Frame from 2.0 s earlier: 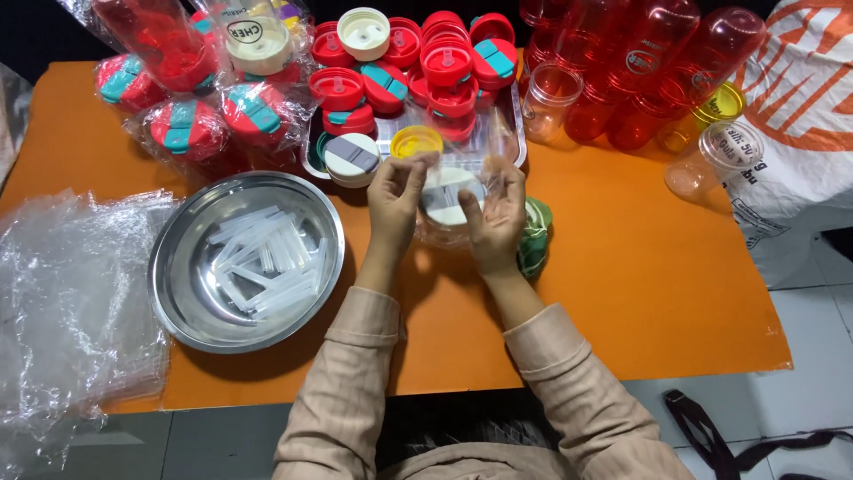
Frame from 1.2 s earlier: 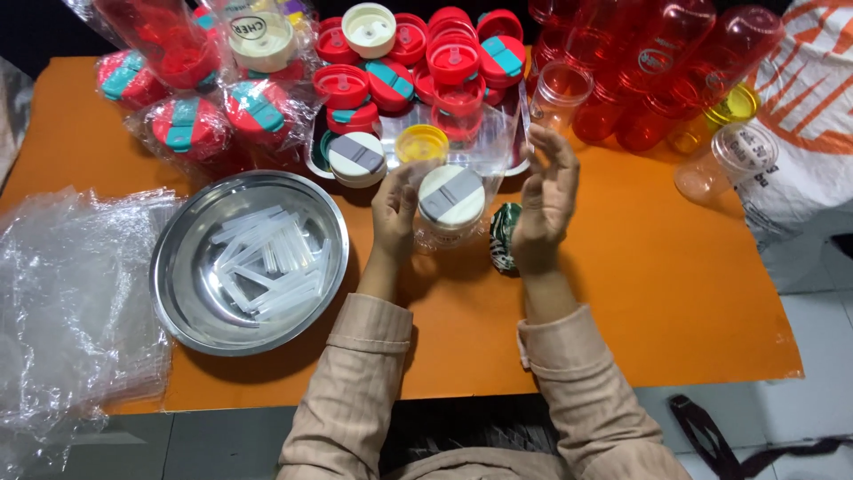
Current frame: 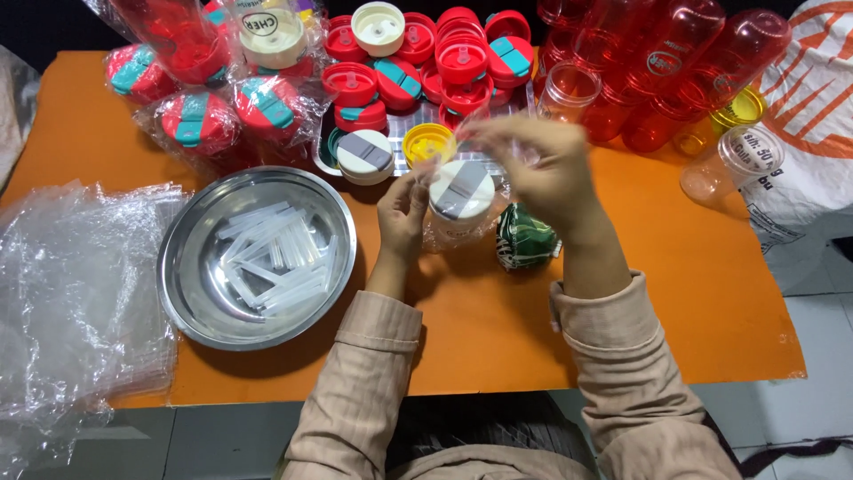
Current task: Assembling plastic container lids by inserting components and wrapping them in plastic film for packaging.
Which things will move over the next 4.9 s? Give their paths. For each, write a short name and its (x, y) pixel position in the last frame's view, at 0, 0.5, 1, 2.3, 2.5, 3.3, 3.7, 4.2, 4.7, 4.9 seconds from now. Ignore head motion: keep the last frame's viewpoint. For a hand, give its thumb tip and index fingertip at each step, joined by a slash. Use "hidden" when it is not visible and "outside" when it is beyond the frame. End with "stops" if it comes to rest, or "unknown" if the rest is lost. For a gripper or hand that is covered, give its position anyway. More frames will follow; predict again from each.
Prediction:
clear bottle with white-grey lid in plastic bag: (460, 201) (458, 203) (457, 206) (456, 211) (455, 212) (455, 211) (456, 212) (435, 202) (450, 199) (451, 198)
left hand: (425, 183)/(435, 166) (413, 178)/(420, 162) (429, 182)/(420, 161) (407, 158)/(410, 190) (401, 164)/(403, 197) (411, 188)/(428, 192) (408, 191)/(420, 200) (392, 180)/(387, 200) (404, 184)/(393, 180) (407, 188)/(432, 188)
right hand: (474, 135)/(461, 131) (500, 165)/(496, 147) (502, 173)/(499, 149) (490, 148)/(496, 187) (486, 145)/(493, 184) (483, 174)/(483, 196) (492, 159)/(521, 170) (418, 222)/(462, 164) (445, 209)/(475, 168) (446, 211)/(475, 169)

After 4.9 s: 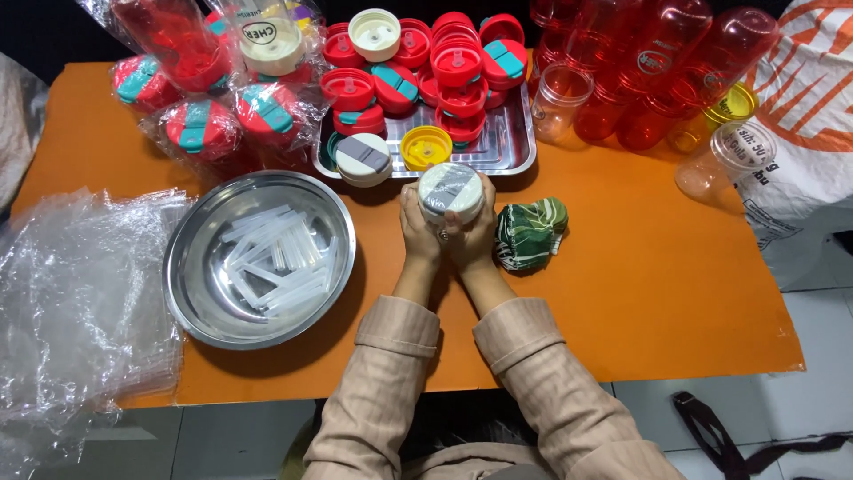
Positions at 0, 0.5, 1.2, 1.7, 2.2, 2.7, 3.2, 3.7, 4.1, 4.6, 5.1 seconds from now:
clear bottle with white-grey lid in plastic bag: (450, 201) (450, 203) (454, 207) (457, 206) (446, 216) (411, 184) (400, 219) (249, 169) (136, 161) (80, 166) (148, 162)
left hand: (407, 192)/(431, 192) (400, 197)/(424, 198) (410, 185)/(429, 178) (491, 231)/(458, 153) (455, 250)/(438, 180) (409, 235)/(342, 179) (406, 290)/(323, 220) (251, 238)/(175, 180) (143, 206)/(82, 178) (113, 190)/outside (175, 200)/(98, 114)
right hand: (445, 214)/(474, 173) (442, 215)/(474, 175) (449, 220)/(473, 178) (448, 228)/(473, 179) (480, 226)/(476, 169) (464, 238)/(417, 225) (400, 268)/(405, 252) (255, 225)/(283, 181) (154, 201)/(181, 170) (128, 188)/(151, 203) (174, 193)/(102, 133)

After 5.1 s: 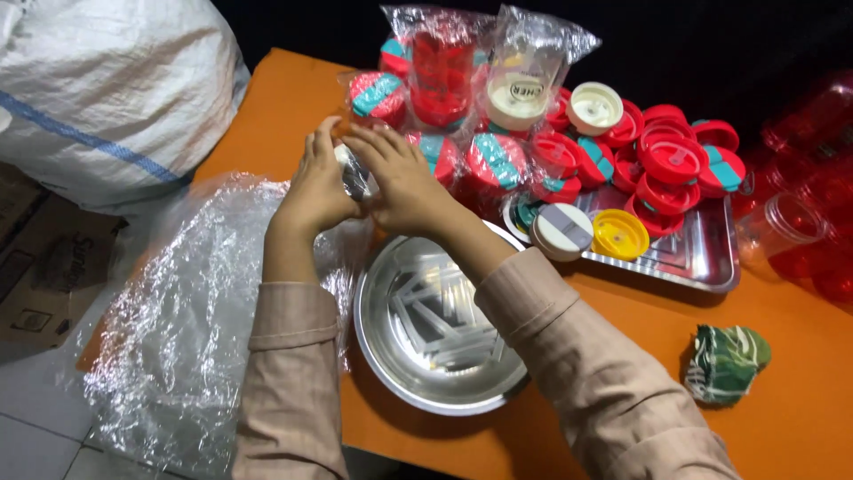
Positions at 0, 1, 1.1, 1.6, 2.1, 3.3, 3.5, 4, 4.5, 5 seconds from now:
clear bottle with white-grey lid in plastic bag: (353, 171) (362, 149) (362, 147) (363, 147) (359, 152) (526, 168) stops
left hand: (370, 215)/(339, 119) (342, 166)/(338, 162) (342, 166)/(344, 163) (354, 168)/(352, 175) (344, 163)/(348, 175) (433, 161)/(431, 151) (616, 231)/(605, 216) outside outside outside
right hand: (373, 209)/(342, 140) (385, 167)/(373, 146) (383, 163)/(371, 146) (379, 163)/(380, 144) (375, 169)/(374, 146) (753, 255)/(747, 250) (803, 299)/(798, 291) outside outside outside

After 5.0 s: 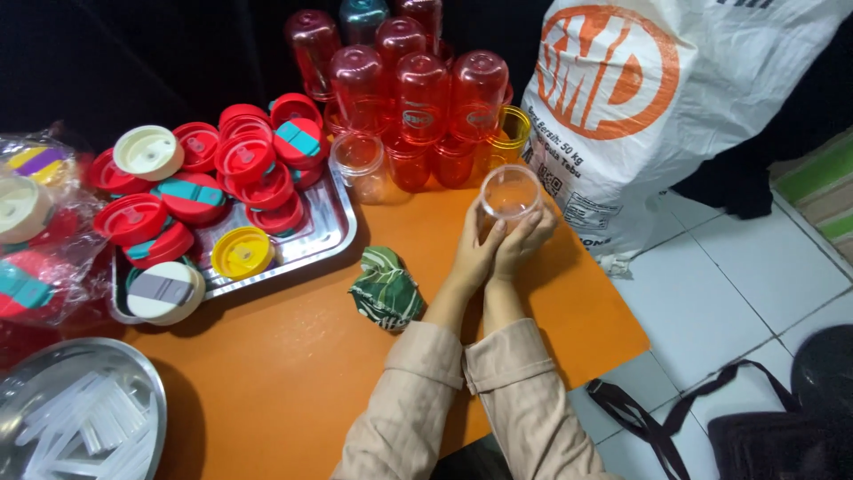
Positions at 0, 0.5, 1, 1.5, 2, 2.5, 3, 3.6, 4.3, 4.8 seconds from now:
clear lidless plastic bottle: (508, 203) (283, 251) (233, 312) (211, 323) (212, 323) (214, 328) (226, 315) (215, 322) (225, 316) (196, 331)
green patterned cloth: (386, 288) (386, 288) (357, 297) (250, 307) (259, 306) (253, 310) (262, 302) (248, 331) (251, 341) (251, 333)
left hand: (506, 218)/(486, 187) (333, 252)/(277, 229) (229, 310)/(278, 274) (225, 295)/(273, 259) (222, 300)/(254, 263) (238, 295)/(264, 266) (235, 301)/(272, 268) (228, 294)/(268, 263) (221, 301)/(252, 269) (237, 287)/(263, 272)
right hand: (540, 215)/(545, 202) (397, 248)/(392, 232) (382, 317)/(346, 288) (255, 348)/(237, 288) (279, 325)/(254, 296) (261, 329)/(241, 303) (274, 315)/(254, 281) (250, 353)/(228, 321) (242, 365)/(223, 341) (251, 358)/(233, 331)

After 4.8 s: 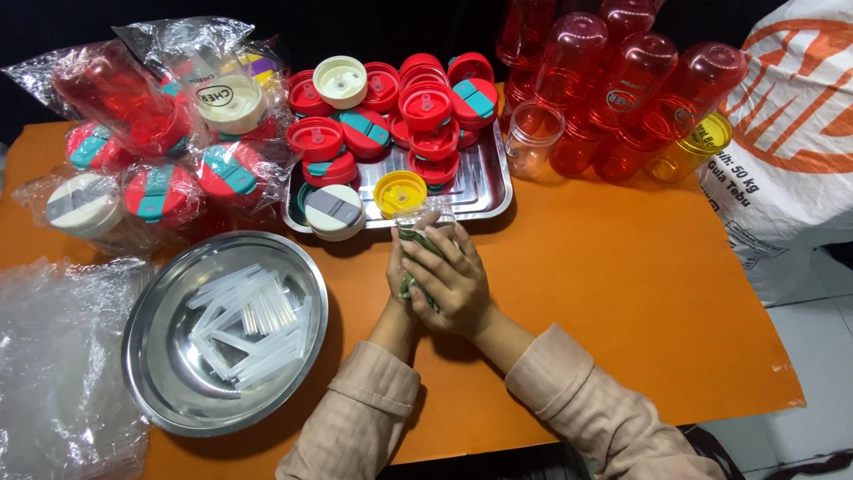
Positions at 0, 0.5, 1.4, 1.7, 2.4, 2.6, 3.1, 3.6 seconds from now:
clear lidless plastic bottle: (425, 244) (420, 245) (403, 241) (414, 246) (402, 242) (410, 242) (411, 242) (420, 242)
left hand: (400, 221)/(431, 213) (456, 247)/(417, 231) (360, 232)/(408, 210) (382, 227)/(423, 213) (361, 231)/(403, 205) (374, 229)/(418, 207) (367, 229)/(410, 199) (381, 223)/(429, 215)

